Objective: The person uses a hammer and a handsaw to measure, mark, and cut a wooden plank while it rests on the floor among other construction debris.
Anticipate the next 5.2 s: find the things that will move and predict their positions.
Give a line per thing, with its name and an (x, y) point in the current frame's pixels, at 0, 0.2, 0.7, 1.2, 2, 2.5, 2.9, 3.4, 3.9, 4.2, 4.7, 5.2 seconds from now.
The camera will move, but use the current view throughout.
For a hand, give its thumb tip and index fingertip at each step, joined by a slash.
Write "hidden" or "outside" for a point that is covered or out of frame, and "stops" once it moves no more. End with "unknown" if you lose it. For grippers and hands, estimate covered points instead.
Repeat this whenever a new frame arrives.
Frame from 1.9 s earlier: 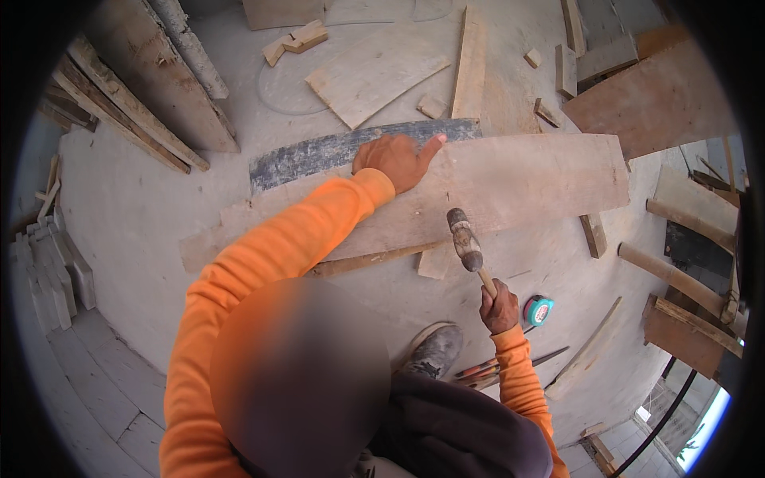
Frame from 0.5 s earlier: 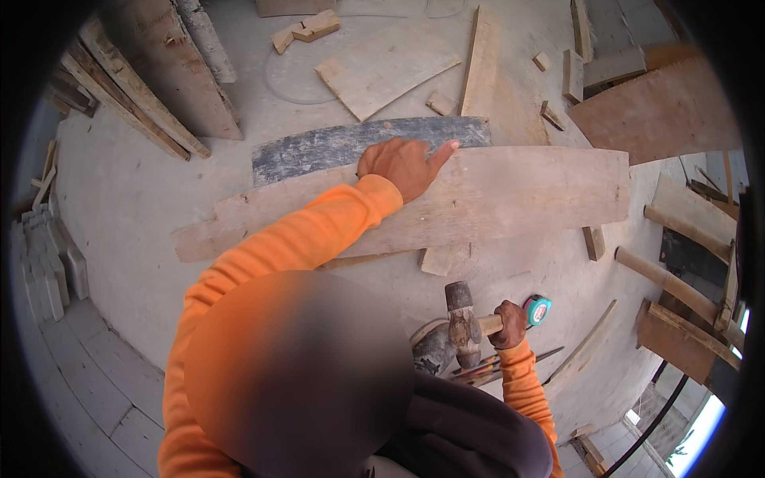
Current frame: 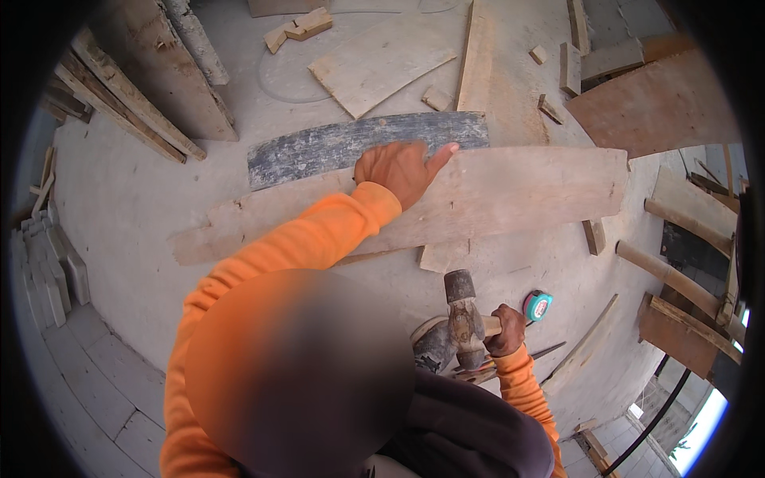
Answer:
wooden-handled hammer: (480, 324) (487, 281) (477, 329) (503, 324) (528, 271) (498, 289) (498, 249) (510, 301) (493, 257) (502, 262) (529, 304) (540, 322)
long notched plywood plank: (440, 201) (439, 199) (439, 196) (435, 200) (428, 200) (428, 203) (434, 208) (434, 208) (428, 202) (437, 191) (467, 224) (452, 245)
left hand: (455, 152)/(409, 177) (456, 153)/(412, 177) (454, 151)/(409, 174) (461, 158)/(417, 176) (460, 155)/(420, 168) (462, 151)/(419, 168) (466, 155)/(419, 177) (459, 154)/(413, 178) (453, 153)/(409, 175) (439, 144)/(395, 171) (456, 175)/(410, 196) (464, 206)/(421, 213)
right hand: (482, 315)/(493, 312) (494, 304)/(501, 299) (490, 314)/(499, 309) (489, 327)/(504, 316) (505, 317)/(514, 313) (504, 294)/(511, 289) (512, 279)/(518, 276) (502, 286)/(511, 280) (495, 286)/(503, 281) (492, 294)/(502, 290) (505, 311)/(522, 303) (456, 272)/(455, 257)

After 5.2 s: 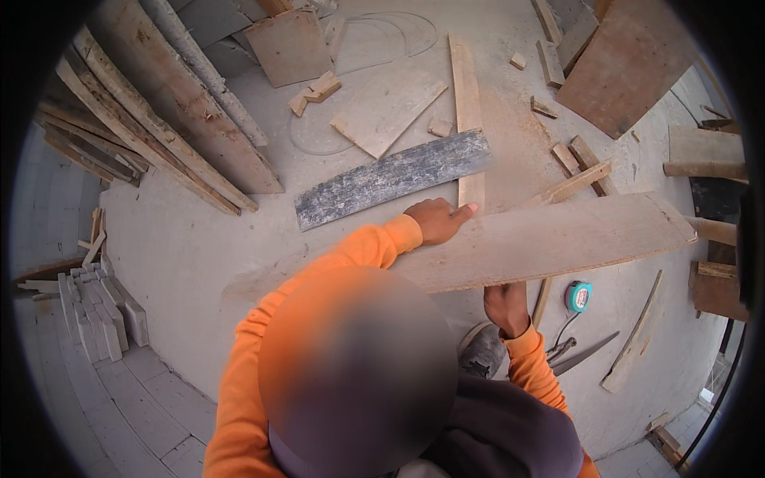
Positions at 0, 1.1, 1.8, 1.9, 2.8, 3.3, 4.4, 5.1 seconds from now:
wooden-handled hammer: (544, 296) (544, 296) (544, 296) (544, 296) (544, 296) (553, 283) (481, 279) (480, 261)
long notched plywood plank: (478, 247) (480, 201) (452, 226) (445, 228) (487, 245) (469, 226) (447, 235) (443, 239)
left hand: (479, 210)/(449, 228) (471, 220)/(488, 194) (494, 254)/(508, 217) (497, 265)/(510, 225) (405, 222)/(383, 227) (427, 193)/(389, 194) (446, 202)/(402, 211) (443, 203)/(400, 212)
right hand: (486, 271)/(483, 257) (565, 293)/(565, 294) (529, 227)/(519, 234) (542, 228)/(533, 234) (629, 241)/(620, 233) (538, 305)/(553, 304) (491, 303)/(497, 292) (499, 305)/(501, 306)

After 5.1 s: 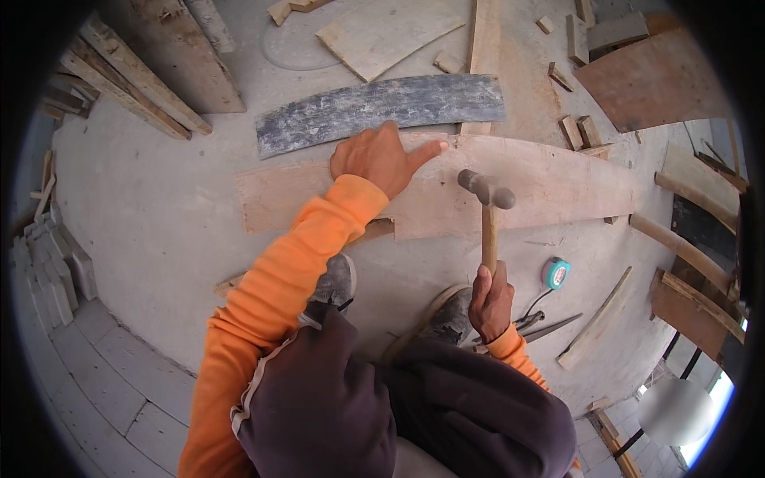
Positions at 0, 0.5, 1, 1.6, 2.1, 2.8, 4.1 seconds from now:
wooden-handled hammer: (489, 227) (506, 241) (525, 269) (521, 290) stops
long notched plywood plank: (436, 188) (436, 186) (442, 179) (456, 164) (491, 151) (499, 178) (500, 239)
long narrow wooden batten: (379, 228) (379, 228) (379, 228) (379, 228) (379, 228) (379, 228) (510, 141)
left hand: (446, 147)/(387, 147) (447, 153)/(390, 153) (449, 136)/(392, 149) (416, 160)/(380, 194) (381, 165)/(364, 192) (396, 158)/(342, 175) (299, 188)/(316, 153)
right hand: (486, 273)/(486, 273) (493, 284)/(496, 277) (509, 298)/(517, 293) (469, 239)/(473, 226) (467, 228)/(459, 230) (600, 230)/(582, 213) (560, 255)/(558, 243)

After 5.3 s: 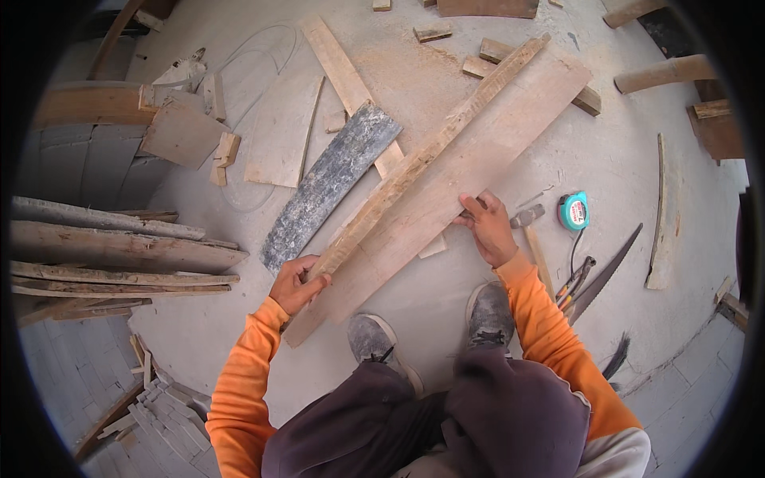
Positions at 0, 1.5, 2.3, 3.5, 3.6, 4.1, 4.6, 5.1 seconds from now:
long notched plywood plank: (440, 203) (472, 209) (483, 201) (460, 176) (463, 171) (480, 145) (435, 127) (440, 110)
long narrow wooden batten: (412, 167) (408, 205) (424, 167) (385, 98) (392, 92) (396, 109) (386, 56) (355, 66)
left hand: (325, 279)/(330, 272) (357, 276)/(344, 254) (355, 256)/(343, 229) (298, 246)/(292, 233) (304, 249)/(298, 235) (326, 249)/(321, 239) (294, 237)/(282, 227) (289, 225)/(281, 212)
right hand: (462, 192)/(456, 192) (556, 38)/(562, 43) (549, 34)/(552, 35) (560, 124)/(562, 133) (553, 121)/(558, 128) (561, 100)/(580, 103) (517, 44)/(549, 46) (533, 62)/(554, 92)

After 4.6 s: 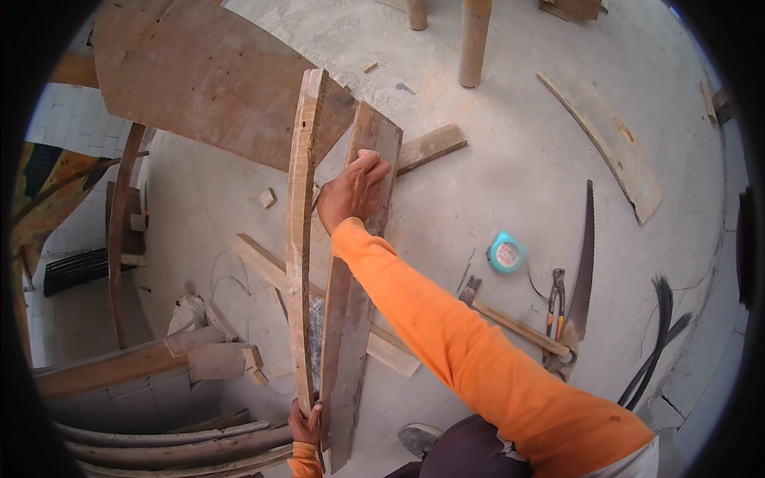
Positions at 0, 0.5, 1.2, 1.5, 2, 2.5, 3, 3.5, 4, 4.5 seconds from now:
long notched plywood plank: (353, 287) (344, 276) (364, 301) (382, 300) (403, 297) (410, 299) (391, 294) (397, 297) (405, 315) (405, 315)
long narrow wooden batten: (298, 245) (287, 263) (324, 286) (314, 289) (312, 280) (340, 298) stops
teal tape measure: (507, 253) (507, 253) (507, 253) (507, 253) (507, 253) (507, 253) (507, 253) (503, 252) (404, 398) (426, 422)
left hand: (320, 404)/(311, 400) (315, 396)/(307, 389) (329, 409)/(322, 402) (323, 409)/(311, 402) (336, 401)/(323, 390) (352, 399)/(351, 395) (351, 390)/(350, 393) (350, 390)/(351, 389) (413, 401)/(415, 377) (438, 428)/(416, 401)
right hand: (346, 182)/(363, 159) (365, 185)/(406, 182) (394, 268)/(394, 267) (411, 278)/(414, 276) (430, 308)/(434, 305) (435, 323)/(436, 313) (421, 273)/(425, 264) (499, 269)/(514, 231) (413, 413)/(415, 377) (437, 404)/(436, 397)

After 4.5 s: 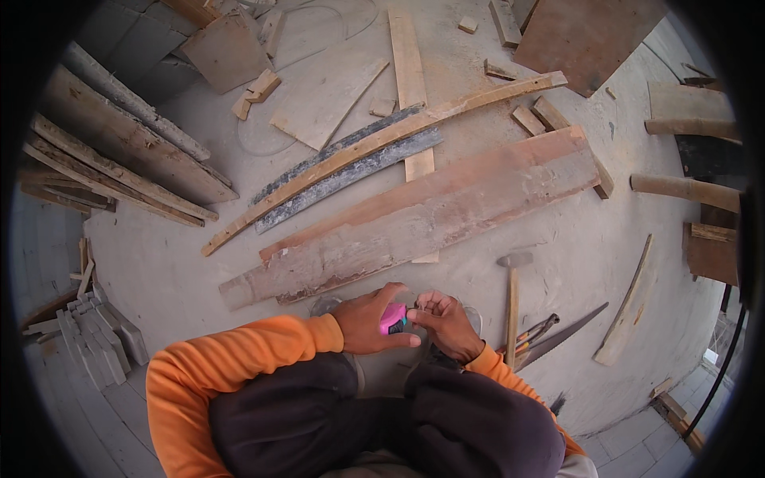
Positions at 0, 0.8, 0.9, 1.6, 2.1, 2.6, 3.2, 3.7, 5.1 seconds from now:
teal tape measure: (394, 319) (314, 270) (321, 263) (334, 222) (345, 220) (349, 227) (340, 230) (302, 246) (306, 237)
thin metal nail: hidden (526, 245) (526, 245) (532, 243) (534, 223) (449, 215) (424, 193) (377, 200) (364, 200)
left hand: (409, 336)/(398, 289) (312, 264)/(310, 265) (317, 254)/(314, 256) (354, 212)/(347, 214) (363, 208)/(361, 210) (365, 214)/(363, 212) (352, 216)/(349, 216) (316, 232)/(314, 232) (316, 235)/(314, 234)
right hand: (414, 311)/(417, 303) (579, 177)/(576, 177) (592, 181)/(585, 181) (525, 246)/(526, 243) (533, 240)/(528, 236) (464, 227)/(458, 213) (450, 193)/(445, 188) (407, 197)/(403, 192) (379, 203)/(369, 196)

